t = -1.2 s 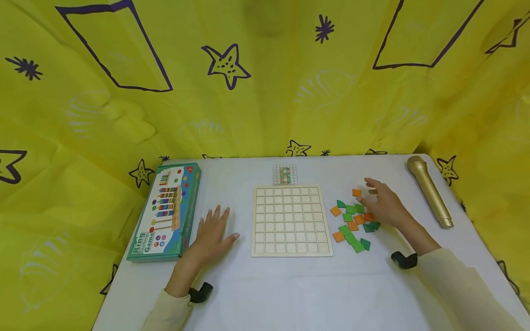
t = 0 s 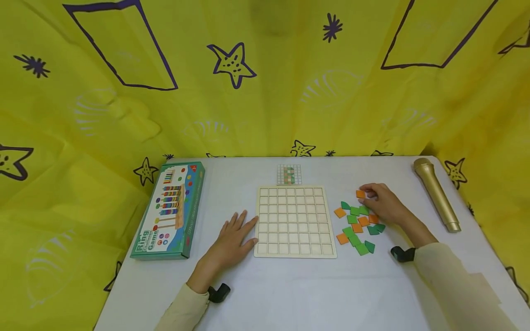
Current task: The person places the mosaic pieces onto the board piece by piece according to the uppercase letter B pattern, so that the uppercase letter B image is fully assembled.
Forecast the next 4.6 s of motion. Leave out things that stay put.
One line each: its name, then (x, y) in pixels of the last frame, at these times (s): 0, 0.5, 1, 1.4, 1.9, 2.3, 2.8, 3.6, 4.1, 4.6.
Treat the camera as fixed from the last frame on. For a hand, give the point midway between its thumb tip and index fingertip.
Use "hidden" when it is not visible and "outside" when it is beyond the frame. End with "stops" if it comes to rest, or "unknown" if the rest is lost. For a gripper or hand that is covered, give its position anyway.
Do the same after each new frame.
orange square tile: (360, 194) (360, 194) (333, 189) (294, 197) (283, 200) stops
light green square tile: (364, 211) (364, 211) (364, 211) (364, 211) (364, 211) (364, 211) (364, 211) (365, 206) (365, 200) (355, 193)
right hand: (365, 195) (365, 194) (336, 188) (297, 196) (286, 201) (285, 201) (305, 198) (371, 203) (369, 202) (357, 194)

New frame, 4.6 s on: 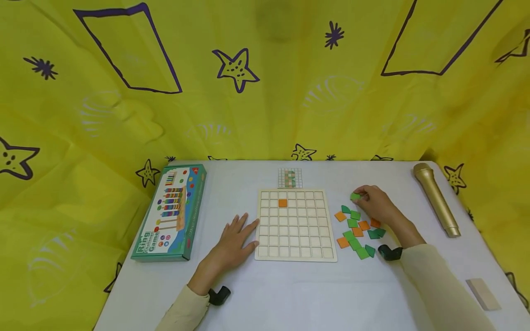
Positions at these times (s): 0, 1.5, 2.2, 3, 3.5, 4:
light green square tile: (355, 197) (293, 203) stops
dark green quarter-circle tile: (345, 210) (345, 210) (344, 206) (343, 203) (330, 201) (303, 202)
right hand: (357, 198) (296, 206) (339, 205) (344, 203) (332, 201) (305, 202)

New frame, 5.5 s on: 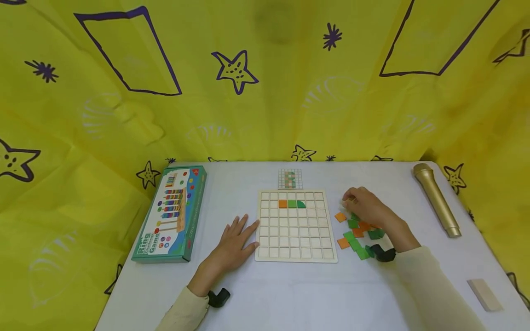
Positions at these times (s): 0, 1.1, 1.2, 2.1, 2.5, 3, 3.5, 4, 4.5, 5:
light green square tile: hidden (349, 204) (347, 204) (290, 213) (285, 213) stops
orange square tile: (340, 217) (340, 217) (340, 217) (340, 217) (340, 217) (340, 217) (342, 215) (343, 213) (342, 209) (327, 208)
right hand: (347, 204) (352, 204) (350, 203) (293, 213) (288, 216) (287, 217) (319, 209) (346, 214) (346, 210) (331, 208)

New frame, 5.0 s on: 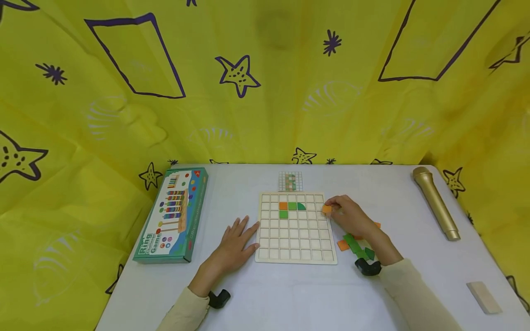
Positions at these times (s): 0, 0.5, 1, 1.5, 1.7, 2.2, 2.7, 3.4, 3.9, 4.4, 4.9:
orange square tile: (327, 210) (303, 214) stops
orange square tile: (364, 228) (364, 228) (364, 228) (364, 228) (364, 228) (364, 227) (360, 221) (351, 211) (334, 208) (300, 216) (284, 224)
right hand: (331, 210) (306, 215) (306, 218) (311, 217) (327, 214) (367, 220) (364, 222) (354, 212) (337, 207) (304, 218) (286, 227)

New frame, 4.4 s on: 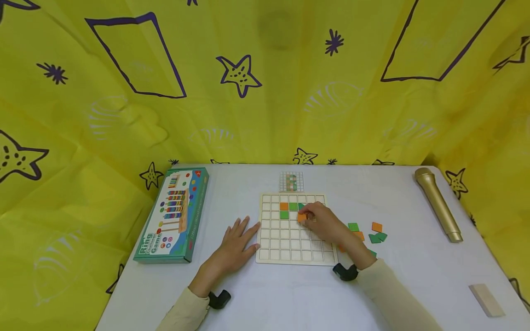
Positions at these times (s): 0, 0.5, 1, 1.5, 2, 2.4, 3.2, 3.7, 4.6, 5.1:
orange square tile: (301, 217) (285, 224) stops
light green square tile: (353, 226) (353, 226) (353, 226) (353, 226) (353, 225) (353, 224) (348, 220) (338, 218) (302, 222) (294, 224)
right hand: (305, 218) (287, 228) (288, 228) (296, 226) (355, 219) (354, 222) (351, 221) (340, 219) (305, 222) (297, 227)

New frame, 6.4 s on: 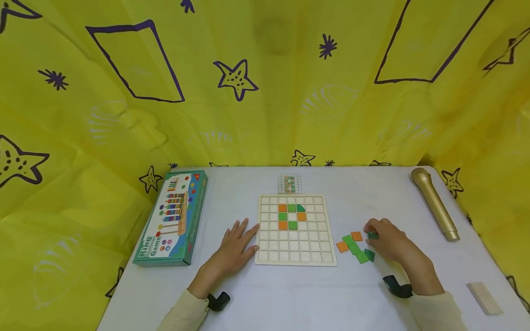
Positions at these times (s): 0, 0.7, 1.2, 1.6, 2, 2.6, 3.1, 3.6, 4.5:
dark green quarter-circle tile: (373, 236) (361, 224) (360, 220) (345, 220) (314, 225) (304, 224) stops
right hand: (371, 238) (363, 226) (362, 224) (346, 223) (316, 227) (305, 228) (305, 228) (306, 228) (362, 245)

